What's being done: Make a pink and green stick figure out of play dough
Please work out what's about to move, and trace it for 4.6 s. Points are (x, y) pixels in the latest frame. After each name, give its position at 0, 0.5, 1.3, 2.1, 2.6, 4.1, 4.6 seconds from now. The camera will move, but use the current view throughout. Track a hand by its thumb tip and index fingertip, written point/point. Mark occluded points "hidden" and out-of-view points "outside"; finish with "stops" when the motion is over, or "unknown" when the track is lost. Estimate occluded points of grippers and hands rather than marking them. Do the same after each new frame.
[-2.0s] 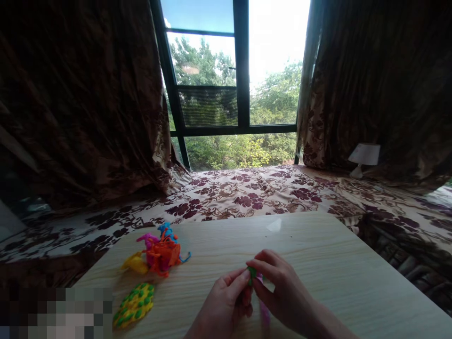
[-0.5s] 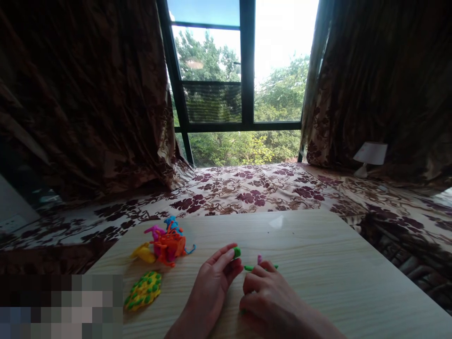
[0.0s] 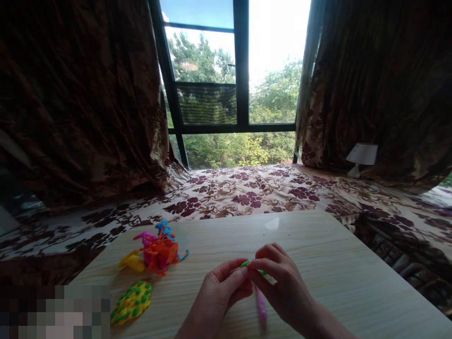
left hand: (248, 268)/(250, 263) (249, 270)/(248, 264) (241, 264)/(239, 263) (240, 263)/(249, 274) (242, 266)/(249, 266) (240, 265)/(245, 264) (242, 265)/(249, 259)
right hand: (254, 272)/(248, 274) (254, 274)/(249, 276) (243, 275)/(243, 281) (248, 272)/(245, 274) (250, 269)/(249, 273) (248, 275)/(246, 279) (247, 278)/(238, 267)

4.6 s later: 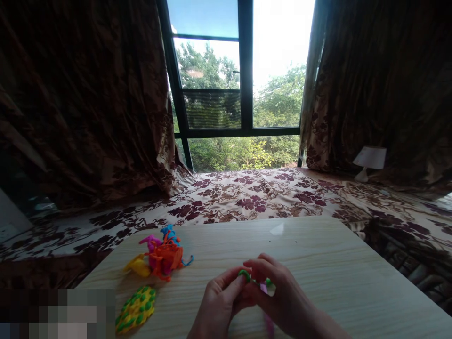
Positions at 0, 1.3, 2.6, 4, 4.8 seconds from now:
left hand: (249, 273)/(255, 267) (250, 272)/(256, 270) (248, 274)/(252, 301) (251, 275)/(252, 308) (256, 278)/(262, 296)
right hand: (254, 287)/(245, 275) (254, 285)/(247, 280) (257, 280)/(254, 285) (259, 287)/(256, 290) (258, 278)/(260, 281)

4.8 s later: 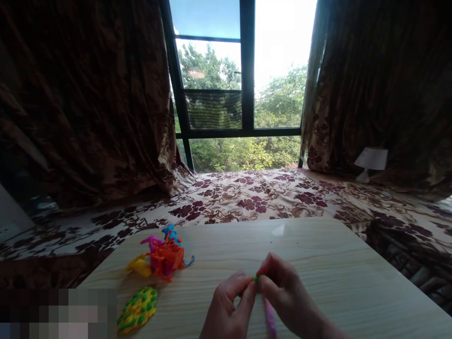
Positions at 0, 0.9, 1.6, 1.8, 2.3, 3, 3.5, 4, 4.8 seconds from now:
left hand: (260, 278)/(265, 297) (253, 278)/(257, 300) (256, 282)/(260, 300) (250, 274)/(254, 295) (255, 278)/(258, 301) (251, 273)/(252, 301) (250, 272)/(257, 295) (252, 278)/(253, 308) (256, 281)/(257, 300)
right hand: (261, 279)/(263, 282) (260, 280)/(254, 280) (261, 287)/(259, 292) (259, 285)/(251, 275) (261, 290)/(256, 290) (258, 278)/(253, 280) (258, 281)/(251, 280) (260, 291)/(249, 279) (260, 282)/(256, 283)

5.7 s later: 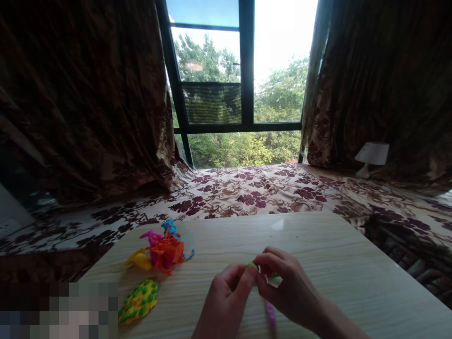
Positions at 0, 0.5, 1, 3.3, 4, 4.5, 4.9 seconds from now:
left hand: (251, 269)/(256, 286) (254, 269)/(260, 287) (254, 273)/(257, 256) unknown
right hand: (262, 277)/(254, 274) (258, 270)/(258, 274) (259, 260)/(255, 269) (191, 263)/(203, 227) (238, 265)/(229, 244) (312, 300)/(301, 270) (324, 310)/(311, 277)

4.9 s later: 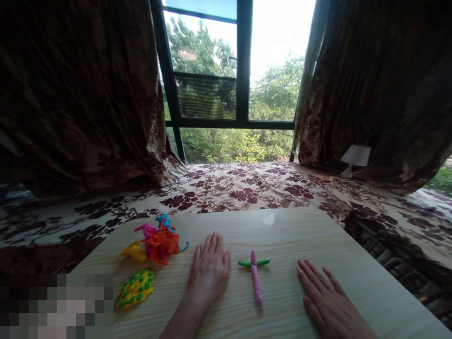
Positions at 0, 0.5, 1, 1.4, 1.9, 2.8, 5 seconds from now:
right hand: (304, 291)/(295, 264) (307, 295)/(295, 270) (309, 292)/(298, 268) (300, 272)/(294, 251) (302, 271)/(298, 250) (297, 287)/(290, 263) (293, 308)/(284, 279)

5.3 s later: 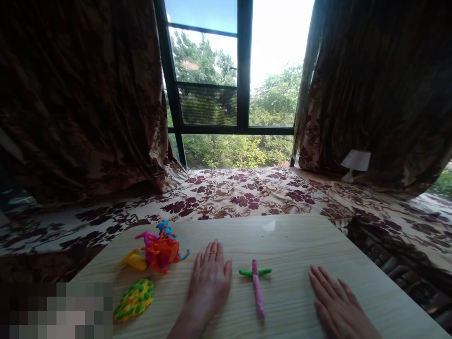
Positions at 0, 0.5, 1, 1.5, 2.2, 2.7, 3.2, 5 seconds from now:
right hand: (316, 302)/(306, 275) (305, 302)/(302, 268) (301, 275)/(299, 253) (289, 262)/(287, 242) (307, 311)/(297, 279) (310, 320)/(300, 285) (315, 311)/(305, 280) (293, 300)/(288, 272)

